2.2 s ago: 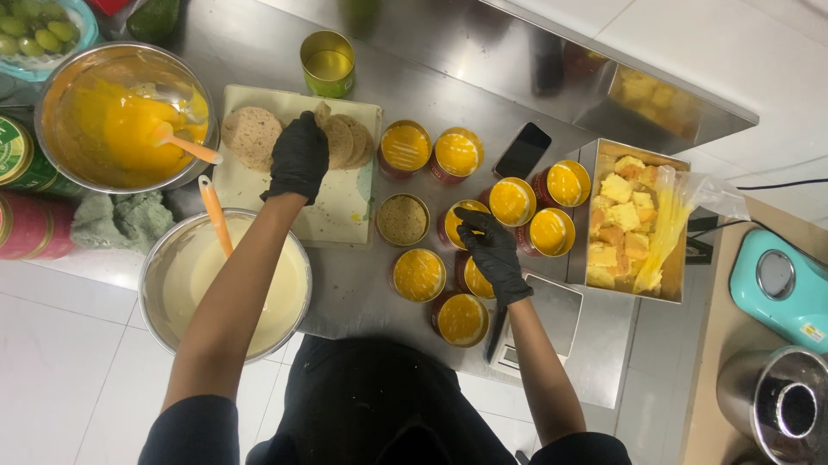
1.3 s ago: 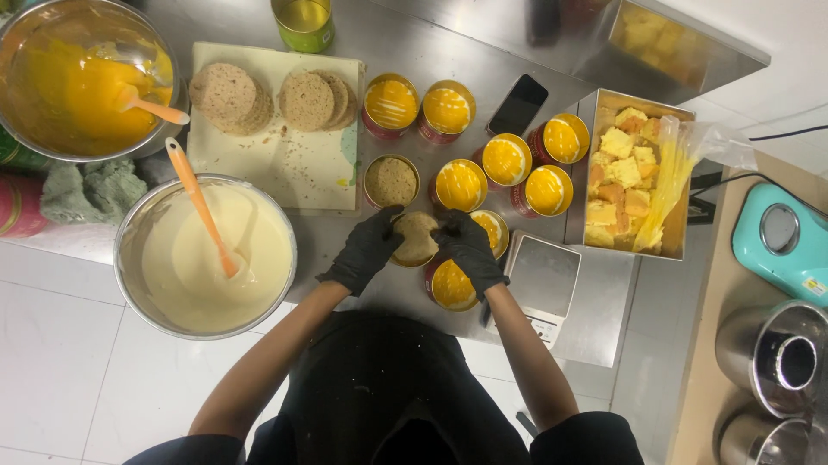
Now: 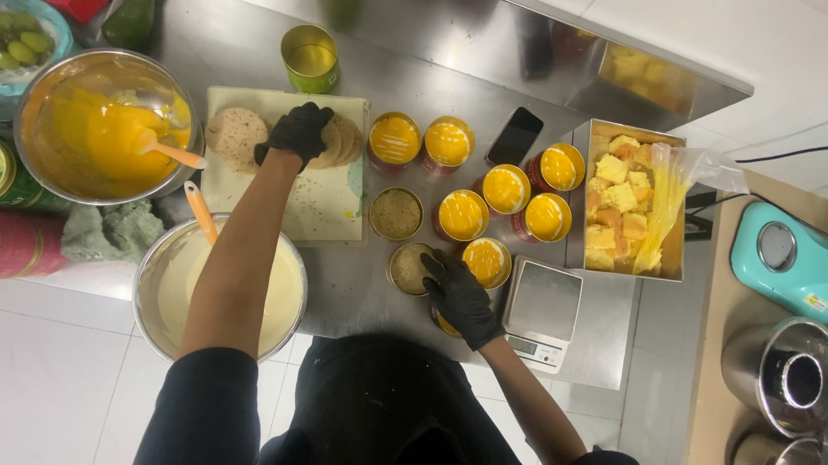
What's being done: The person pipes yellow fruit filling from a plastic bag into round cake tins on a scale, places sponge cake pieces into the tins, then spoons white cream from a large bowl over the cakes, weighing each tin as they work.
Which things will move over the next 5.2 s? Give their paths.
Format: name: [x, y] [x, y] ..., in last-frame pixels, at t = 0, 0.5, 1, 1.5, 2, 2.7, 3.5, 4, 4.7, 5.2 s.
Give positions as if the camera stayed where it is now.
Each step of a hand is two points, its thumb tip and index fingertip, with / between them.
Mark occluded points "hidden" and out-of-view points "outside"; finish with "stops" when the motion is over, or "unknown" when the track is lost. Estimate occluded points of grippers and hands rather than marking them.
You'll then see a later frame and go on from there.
round brown sponge cake slice: [321, 138] [445, 195] [464, 213] [452, 210] [460, 216] stops
round brown sponge cake slice: hidden [339, 140] [339, 140] [339, 140] [339, 140] [342, 143] [500, 257] [495, 260] [488, 258] [482, 259]
left hand: [321, 144]/[332, 107] [436, 195]/[436, 172] [443, 209]/[448, 187] [436, 179]/[445, 166] [337, 130]/[323, 86] [328, 128]/[319, 115] [472, 244]/[472, 234] [466, 253]/[472, 236] [338, 140]/[329, 114] [330, 137]/[311, 115]
right hand: [427, 283]/[425, 256] [464, 239]/[471, 209] [468, 213]/[478, 198] [454, 217]/[457, 201] [446, 229]/[448, 200] [449, 233]/[449, 215] [495, 256]/[504, 236] [493, 260]/[501, 240] [465, 271]/[471, 242] [462, 270]/[467, 245]

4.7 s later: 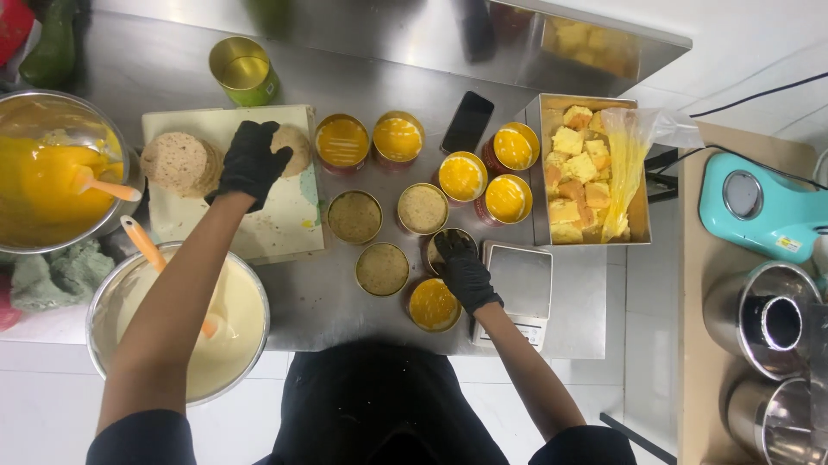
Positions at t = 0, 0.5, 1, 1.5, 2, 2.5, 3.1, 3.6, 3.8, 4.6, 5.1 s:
round brown sponge cake slice: [287, 150] [281, 152] [327, 161] [426, 300] [420, 302] [424, 301] [418, 315] stops
round brown sponge cake slice: [173, 160] [173, 160] [173, 160] [173, 160] [173, 160] [173, 160] [161, 167] [328, 151] [330, 152] [347, 155] [344, 151]
left hand: [289, 152]/[276, 127] [284, 150]/[262, 132] [328, 165]/[324, 148] [418, 300]/[421, 287] [408, 295]/[412, 276] [181, 129]/[158, 103] [179, 161]/[175, 133] [334, 149]/[324, 130] [334, 148]/[329, 135] [352, 164]/[359, 148] [365, 171]/[359, 148]
right hand: [437, 265]/[438, 235] [433, 265]/[434, 239] [447, 257]/[450, 235] [434, 302]/[445, 280] [431, 308]/[438, 283] [414, 313]/[414, 295] [423, 302]/[422, 284] [391, 267]/[391, 244] [389, 266]/[389, 243] [378, 272]/[378, 247] [383, 274]/[381, 252]

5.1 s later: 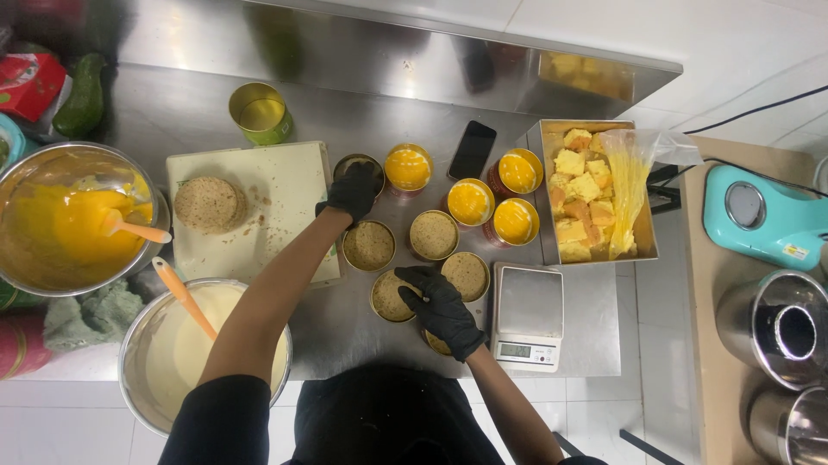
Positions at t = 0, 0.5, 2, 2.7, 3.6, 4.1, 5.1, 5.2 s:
round brown sponge cake slice: [206, 204] [216, 203] [406, 159] [400, 159] [407, 161] stops
round brown sponge cake slice: hidden hidden [197, 200] [197, 200] [217, 210] [287, 216] [466, 194] [467, 196]
left hand: [375, 192]/[368, 170] [212, 209]/[212, 182] [392, 149]/[399, 135] [402, 175]/[405, 160] [203, 203]/[205, 181] [279, 215]/[273, 198] [449, 199]/[463, 172] [452, 211]/[468, 177]
right hand: [402, 293]/[398, 271] [423, 291]/[420, 271] [435, 304]/[437, 287] [427, 310]/[425, 290] [429, 315]/[426, 294] [439, 316]/[430, 297] [459, 311]/[455, 291] [455, 309]/[450, 291]

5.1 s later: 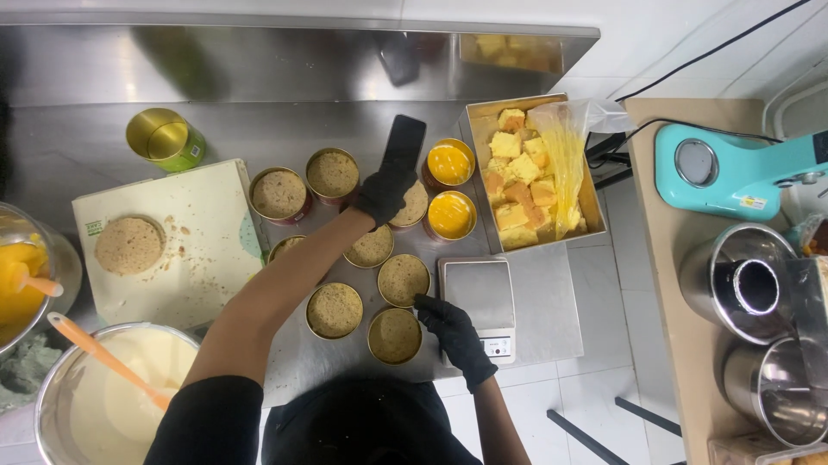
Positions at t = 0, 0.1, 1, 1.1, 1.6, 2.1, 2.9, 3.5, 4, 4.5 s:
round brown sponge cake slice: [128, 244] [128, 244] [128, 244] [128, 244] [128, 244] [156, 254] [167, 264] [408, 220] [461, 221] [459, 227]
round brown sponge cake slice: hidden hidden hidden hidden hidden hidden hidden hidden [419, 219] [373, 228]
left hand: [404, 203]/[413, 174] [408, 216]/[419, 179] [415, 209]/[417, 202] [415, 211]/[418, 207] [420, 211]/[426, 202] [177, 248]/[172, 223] [177, 254]/[184, 234] [398, 199]/[399, 191] [398, 196]/[419, 194] [356, 228]/[352, 217]
right hand: [425, 318]/[419, 298] [420, 318]/[414, 299] [411, 328]/[404, 308] [411, 330]/[404, 312] [414, 335]/[406, 314] [416, 209]/[419, 186] [417, 211]/[414, 185] [421, 209]/[419, 183] [458, 201]/[454, 191] [452, 209]/[443, 193]

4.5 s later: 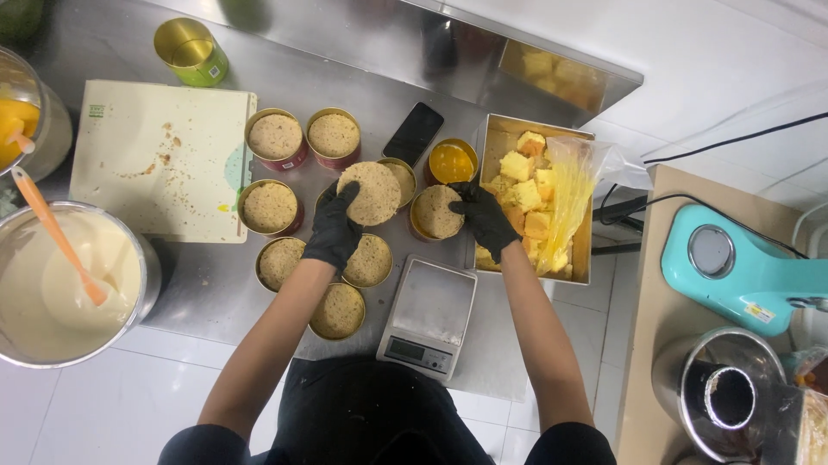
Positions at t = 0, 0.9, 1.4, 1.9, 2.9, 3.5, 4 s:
round brown sponge cake slice: [369, 192] [365, 197] [442, 157] [451, 170] [451, 160] [468, 168] [463, 275]
red round cake tin with gold rim: [452, 164] [452, 164] [452, 164] [452, 164] [452, 164] [466, 170] [457, 280]
left hand: [351, 186]/[353, 175] [346, 192]/[347, 179] [435, 145]/[436, 137] [448, 157]/[450, 145] [436, 137]/[438, 130] [335, 331]/[338, 313] [101, 339]/[114, 332]
right hand: [451, 204]/[449, 186] [428, 226]/[427, 196] [441, 215]/[440, 195] [489, 206]/[493, 191] [442, 168]/[440, 152] [486, 148]/[480, 139] [486, 270]/[486, 265]

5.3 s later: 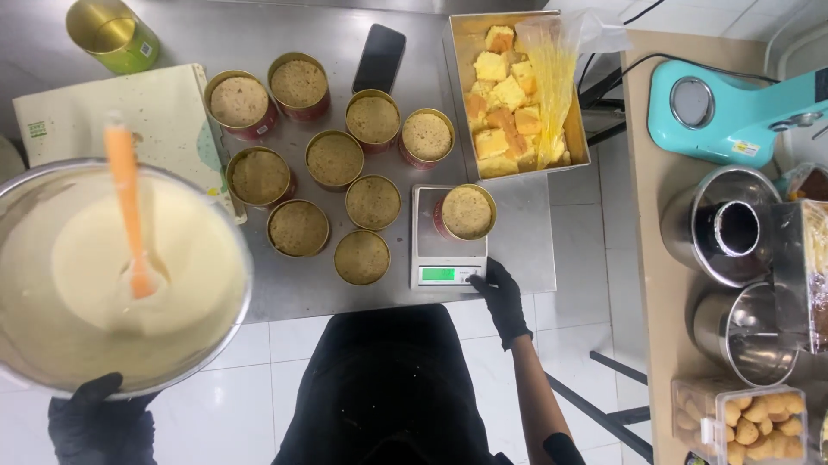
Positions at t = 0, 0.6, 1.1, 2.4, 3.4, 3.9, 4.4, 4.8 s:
large steel bowl of white cream: [111, 278] [460, 187] [487, 171] [461, 136] [469, 124] [491, 130] [497, 166] [496, 170]
orange-handled cream spatula: [129, 207] [552, 222] [507, 195] [476, 194] [560, 119] [511, 154] [518, 146] [503, 150]
left hand: [106, 382]/[109, 358] [377, 255]/[374, 231] [412, 234]/[412, 214] [399, 196]/[398, 177] [407, 188]/[409, 174] [411, 179]/[413, 167] [390, 175]/[398, 173] [392, 182]/[401, 174]
right hand: [471, 280]/[479, 261] [582, 190]/[559, 169] [549, 221]/[525, 183] [493, 239]/[491, 203] [623, 149]/[614, 124] [560, 195]/[544, 164] [642, 142]/[582, 125] [604, 146]/[549, 128]

